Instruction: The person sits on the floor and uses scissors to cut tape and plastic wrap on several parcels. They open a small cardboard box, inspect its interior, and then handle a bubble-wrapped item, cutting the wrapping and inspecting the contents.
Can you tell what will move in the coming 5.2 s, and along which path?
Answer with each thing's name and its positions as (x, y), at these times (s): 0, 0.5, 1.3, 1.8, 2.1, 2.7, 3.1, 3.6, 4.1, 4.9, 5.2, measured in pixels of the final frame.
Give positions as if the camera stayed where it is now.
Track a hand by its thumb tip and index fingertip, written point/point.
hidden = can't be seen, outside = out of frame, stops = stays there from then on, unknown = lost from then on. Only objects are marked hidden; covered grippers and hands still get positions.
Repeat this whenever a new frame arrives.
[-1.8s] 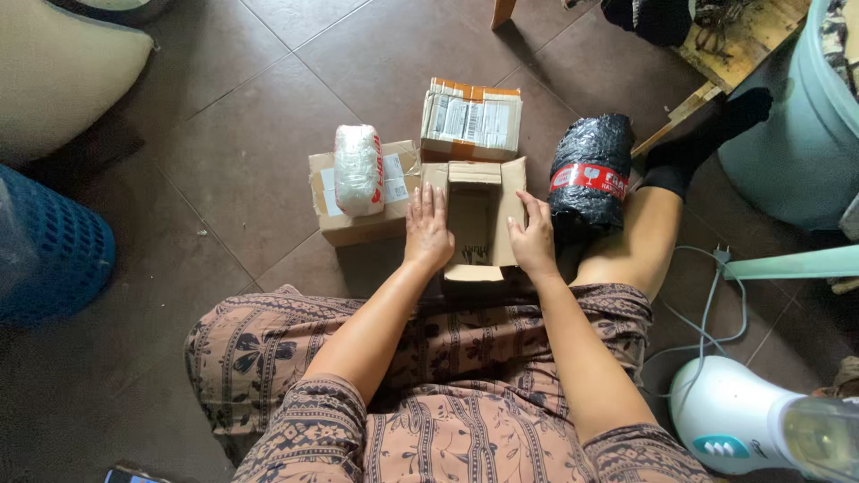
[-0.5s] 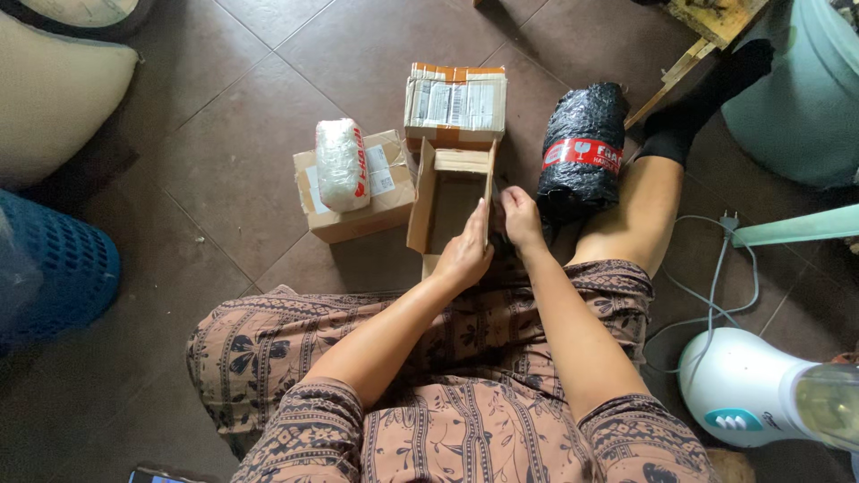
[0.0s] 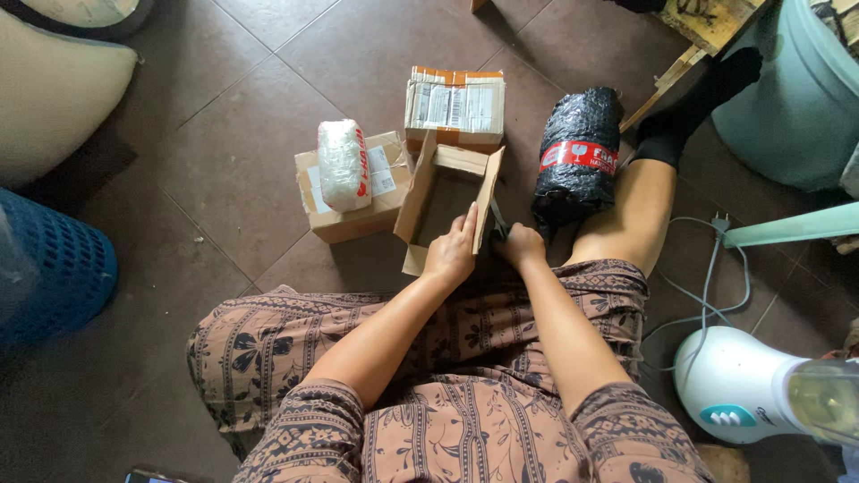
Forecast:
small brown cardboard box with orange tape and barcode label: (448, 207) (434, 199) (452, 206) (452, 186) (453, 186) (451, 186) (451, 192) stops
left hand: (465, 248)/(470, 201) (464, 223)/(451, 196) (427, 198)/(414, 161) (457, 209)/(437, 185) (465, 228)/(445, 193) (443, 217)/(429, 176) (421, 210)/(418, 178) (421, 207)/(416, 179) (415, 204)/(413, 178) (456, 212)/(427, 182) (462, 221)/(430, 186)
right hand: (501, 241)/(514, 238) (496, 239)/(506, 236) (471, 275)/(463, 225) (451, 251)/(445, 234) (456, 248)/(452, 236) (455, 237)/(460, 221) (442, 241)/(445, 208) (456, 245)/(463, 215) (469, 239)/(483, 226) (469, 213)/(478, 194) (473, 206)/(477, 216)

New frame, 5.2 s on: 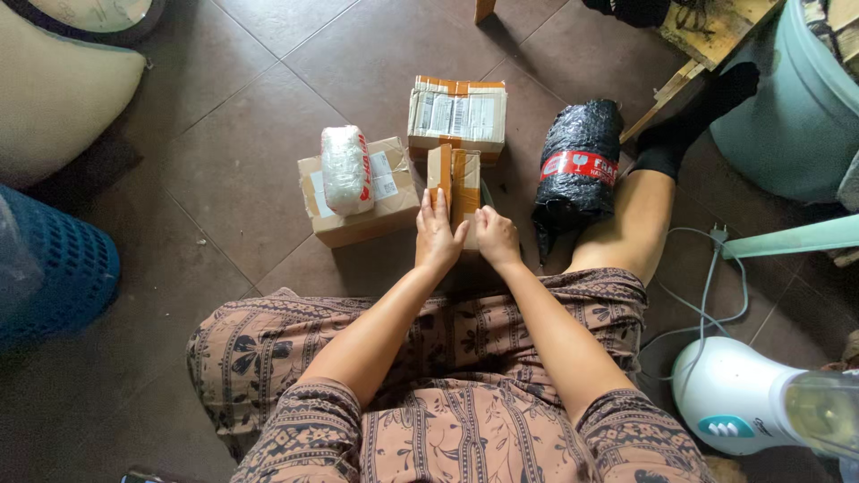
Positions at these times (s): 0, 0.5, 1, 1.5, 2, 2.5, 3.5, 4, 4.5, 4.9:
small brown cardboard box with orange tape and barcode label: (454, 196) (460, 197) (467, 194) (477, 206) (472, 230) (473, 236) (457, 225) (519, 187) (526, 199) (508, 206)
left hand: (468, 224)/(437, 189) (487, 246)/(447, 195) (464, 245)/(426, 186) (461, 237)/(428, 191) (450, 224)/(434, 197) (448, 218)/(433, 192) (423, 201)/(430, 196) (493, 214)/(465, 188) (500, 221)/(485, 207) (448, 208)/(439, 181)
right hand: (479, 210)/(482, 220) (482, 188)/(484, 200) (500, 193)/(498, 195) (519, 193)/(504, 187) (511, 195)/(502, 176) (528, 193)/(514, 174) (495, 201)/(493, 177) (550, 195)/(528, 192) (549, 209)/(568, 194) (490, 212)/(513, 176)

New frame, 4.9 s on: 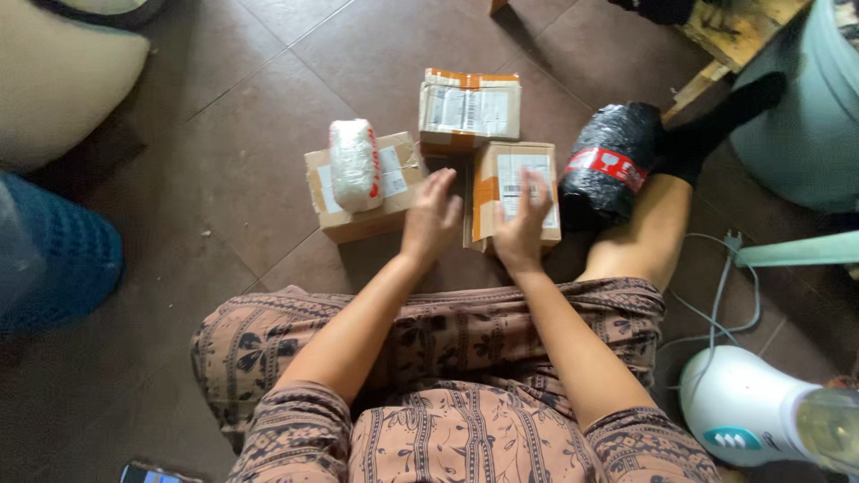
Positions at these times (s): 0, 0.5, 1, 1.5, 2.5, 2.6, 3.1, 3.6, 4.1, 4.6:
white bubble-wrapped item with red print: (356, 165) (362, 168) (410, 195) (412, 204) (421, 205) (423, 206) stops
wide brown cardboard box with white label: (366, 189) (374, 193) (418, 217) (424, 224) stops
left hand: (456, 202)/(448, 174) (372, 177)/(329, 170) (422, 212)/(383, 192) (428, 224)/(384, 196) (414, 218)/(396, 195) (413, 218)/(396, 194) (413, 217)/(398, 193) (413, 214)/(397, 189) (442, 192)/(398, 160) (438, 193)/(400, 166)
right hand: (498, 207)/(524, 170) (396, 192)/(418, 168) (437, 214)/(451, 201) (428, 198)/(432, 201) (435, 211)/(441, 227) (436, 212)/(443, 230) (440, 209)/(441, 217) (439, 212)/(443, 225) (447, 207)/(439, 217) (447, 208)/(445, 217)

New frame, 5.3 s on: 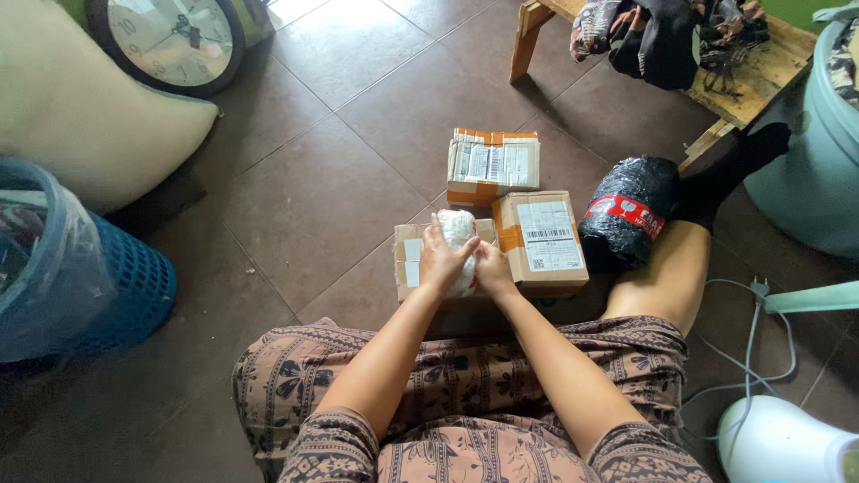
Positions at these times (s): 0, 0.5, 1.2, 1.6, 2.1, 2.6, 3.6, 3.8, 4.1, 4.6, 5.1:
white bubble-wrapped item with red print: (458, 250) (454, 249) (458, 250) (457, 250) (459, 250) (458, 252) (470, 236) (475, 240) stops
left hand: (478, 240)/(429, 213) (459, 234)/(430, 215) (460, 232)/(432, 214) (457, 233)/(433, 214) (456, 233)/(433, 214) (455, 234)/(431, 216) (488, 247)/(449, 195) (489, 248)/(470, 204) (497, 242)/(490, 206) (492, 239)/(484, 205) (491, 237)/(482, 203)
right hand: (474, 243)/(468, 245) (467, 228)/(468, 237) (469, 245)/(472, 261) (472, 254)/(475, 260) (475, 232)/(479, 250) (467, 226)/(476, 229) (481, 228)/(486, 224) (485, 233)/(486, 234) (504, 219)/(505, 220) (564, 254)/(585, 248) (567, 281)/(573, 277)

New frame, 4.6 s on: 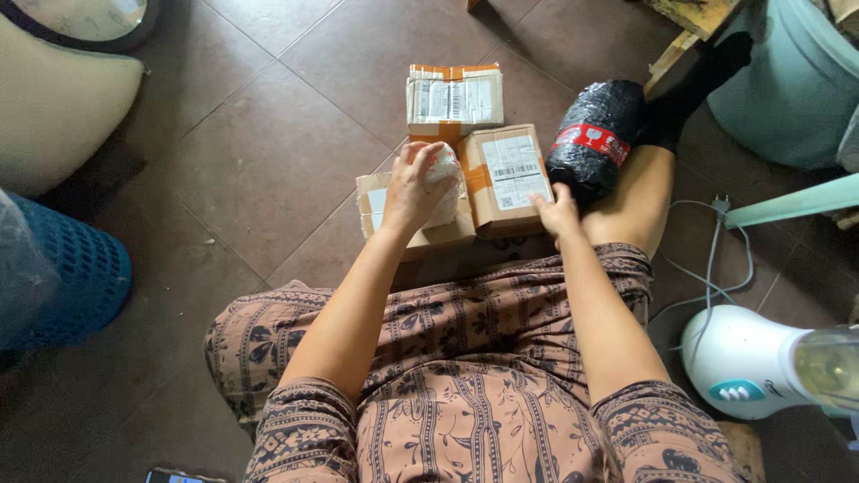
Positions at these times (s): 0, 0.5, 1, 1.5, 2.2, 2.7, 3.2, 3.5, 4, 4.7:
small brown cardboard box with orange tape and barcode label: (507, 178) (511, 168) (507, 163) (490, 167) stops
black-handled scissors: hidden (507, 233) (518, 233) (521, 236) (490, 170) (498, 172) (468, 180) (463, 174) (464, 174) (496, 161)
left hand: (453, 182)/(441, 145) (452, 180)/(439, 144) (454, 180)/(440, 143) (453, 180)/(440, 145) (453, 177)/(439, 140) (448, 173)/(433, 136) (445, 173)/(428, 138) (444, 176)/(415, 134) stops
right hand: (532, 193)/(553, 184) (537, 221)/(543, 216) (525, 216)/(527, 218) (541, 215)/(532, 225) (493, 176)/(487, 190) (498, 195)/(513, 177) (466, 227)/(486, 179) (467, 212)/(481, 170) (469, 208)/(478, 173) (495, 189)/(516, 172)

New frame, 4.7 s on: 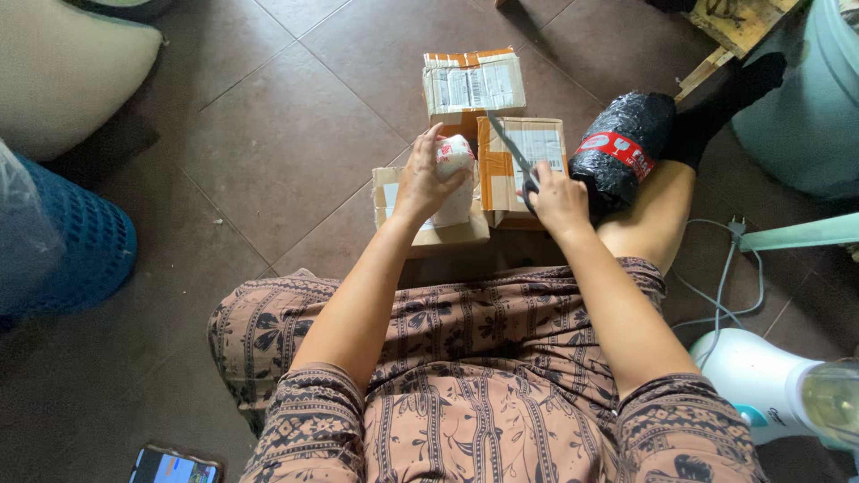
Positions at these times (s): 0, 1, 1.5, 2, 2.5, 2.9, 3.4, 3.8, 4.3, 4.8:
black-handled scissors: (521, 162) (523, 184) stops
white bubble-wrapped item with red print: (454, 176) (454, 184) (455, 189) (457, 194) (464, 194) (463, 196) (460, 200) (446, 196) (446, 204) (440, 196)
left hand: (466, 176)/(439, 123) (460, 181)/(448, 135) (455, 171)/(449, 145) (457, 172)/(454, 164) (459, 171)/(461, 162) (455, 170)/(459, 162) (477, 210)/(452, 168) (461, 199)/(428, 169) (429, 173)/(412, 154) (426, 176)/(424, 170)
right hand: (515, 191)/(537, 175) (464, 154)/(455, 144) (472, 163)/(457, 150) (477, 167)/(458, 165) (468, 175)/(457, 163) (468, 175)/(455, 165) (480, 176)/(459, 174) (464, 187)/(449, 179) (457, 196)/(451, 176) (458, 196)/(460, 181)

